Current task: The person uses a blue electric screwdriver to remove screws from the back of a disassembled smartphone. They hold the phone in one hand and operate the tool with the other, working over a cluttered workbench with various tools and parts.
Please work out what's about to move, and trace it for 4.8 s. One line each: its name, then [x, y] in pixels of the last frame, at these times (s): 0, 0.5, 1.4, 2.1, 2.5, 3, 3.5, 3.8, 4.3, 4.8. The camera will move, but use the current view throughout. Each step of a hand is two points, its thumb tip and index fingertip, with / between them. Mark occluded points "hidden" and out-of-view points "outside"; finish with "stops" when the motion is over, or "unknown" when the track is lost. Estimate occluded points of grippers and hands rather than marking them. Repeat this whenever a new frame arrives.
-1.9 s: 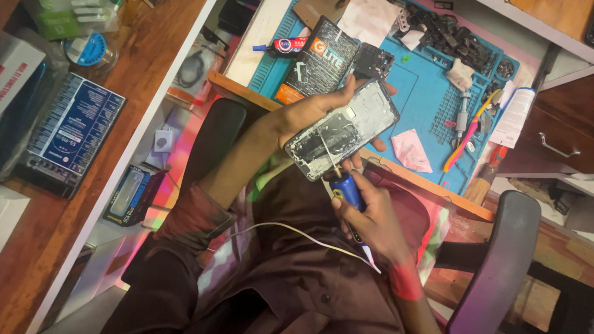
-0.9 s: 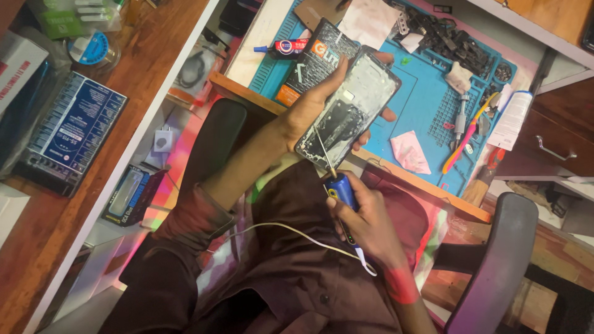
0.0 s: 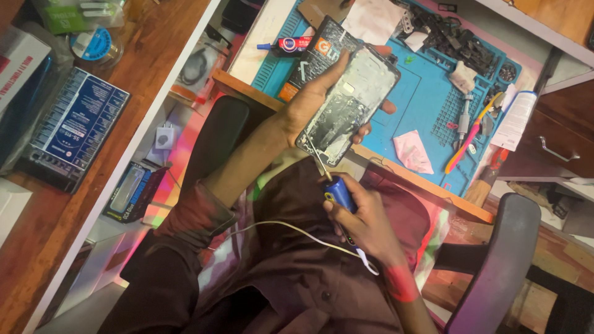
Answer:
disassembled smartphone frame: [348, 105] [348, 105] [345, 100] [349, 98] [352, 106] [354, 111] [354, 114] [354, 114] [354, 91] [358, 98]
blue electric screwdriver with white cable: [342, 203] [343, 204] [342, 206] [346, 204] [355, 197] [355, 199] [356, 197] [361, 194] [375, 188] [371, 187]
left hand: [340, 49]/[388, 54] [345, 55]/[391, 64] [332, 47]/[377, 45] [329, 45]/[378, 40] [338, 50]/[389, 50] [346, 59]/[393, 64] [349, 62]/[394, 68] [347, 59]/[396, 64] [365, 97]/[386, 58] [372, 112]/[384, 55]
right hand: [325, 204]/[320, 184] [325, 206]/[320, 183] [325, 208]/[319, 185] [330, 201]/[321, 181] [341, 195]/[334, 178] [341, 198]/[334, 181] [342, 195]/[338, 178] [346, 191]/[343, 171] [363, 181]/[369, 149] [361, 182]/[366, 154]

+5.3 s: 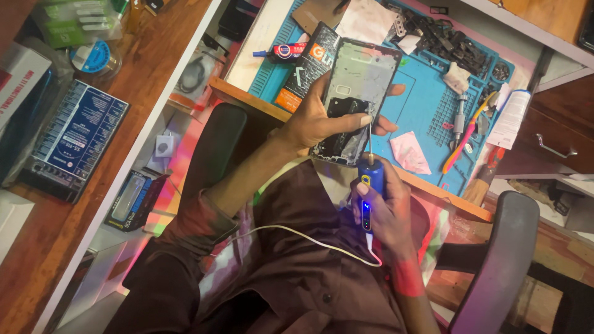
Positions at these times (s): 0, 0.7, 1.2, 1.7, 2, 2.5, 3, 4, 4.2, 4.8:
disassembled smartphone frame: [355, 102] [358, 109] [359, 109] [360, 110] [359, 111] [358, 111] [361, 113] [359, 113] [362, 116] [362, 109]
blue electric screwdriver with white cable: [369, 187] [375, 187] [374, 185] [374, 185] [377, 185] [378, 186] [380, 183] [377, 181] [379, 180] [383, 186]
left hand: [368, 120]/[382, 70] [372, 130]/[387, 83] [370, 131]/[385, 84] [373, 129]/[386, 85] [374, 130]/[385, 84] [373, 131]/[382, 87] [377, 131]/[385, 87] [376, 129]/[382, 86] [379, 131]/[384, 90] [387, 119]/[396, 114]
right hand: [361, 184]/[363, 159] [365, 183]/[365, 157] [363, 182]/[364, 158] [365, 182]/[366, 157] [367, 180]/[367, 156] [369, 183]/[367, 158] [369, 178]/[369, 155] [366, 175]/[369, 152] [368, 173]/[373, 151] [390, 168]/[381, 147]

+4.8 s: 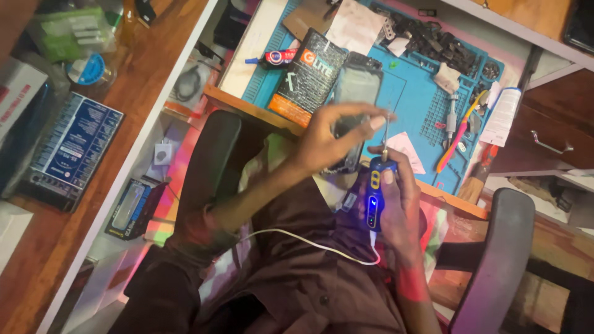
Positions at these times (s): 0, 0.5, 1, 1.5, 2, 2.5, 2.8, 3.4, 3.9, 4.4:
disassembled smartphone frame: [355, 113] [382, 113] [363, 88] [400, 93] [417, 109] [390, 123] [370, 102] [381, 88] [373, 88] [368, 93]
blue electric screwdriver with white cable: [379, 188] [387, 190] [394, 181] [455, 178] [474, 187] [549, 214] [518, 189] [404, 197] [398, 192] [400, 194]
left hand: [379, 122]/[388, 117] [406, 137]/[409, 142] [387, 93]/[396, 99] [431, 125]/[440, 115] [439, 149]/[466, 115] [369, 87]/[377, 32] [368, 106]/[364, 49] [385, 97]/[377, 26] [405, 119]/[359, 16] [403, 121]/[368, 27]
right hand: [385, 170]/[376, 150] [404, 157]/[394, 137] [392, 161]/[393, 149] [439, 150]/[457, 129] [499, 157]/[498, 158] outside/[588, 184] [573, 180]/[553, 161] [390, 195]/[412, 138] [383, 189]/[400, 143] [384, 193]/[396, 148]

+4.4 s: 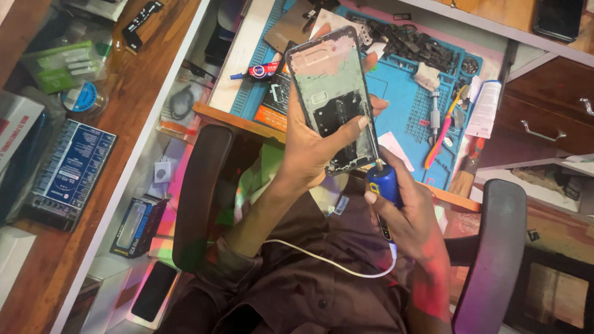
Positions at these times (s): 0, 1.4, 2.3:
disassembled smartphone frame: [333, 100] [335, 108] [346, 124]
left hand: [367, 123]/[325, 42] [364, 126]/[357, 72] [372, 137]/[369, 88]

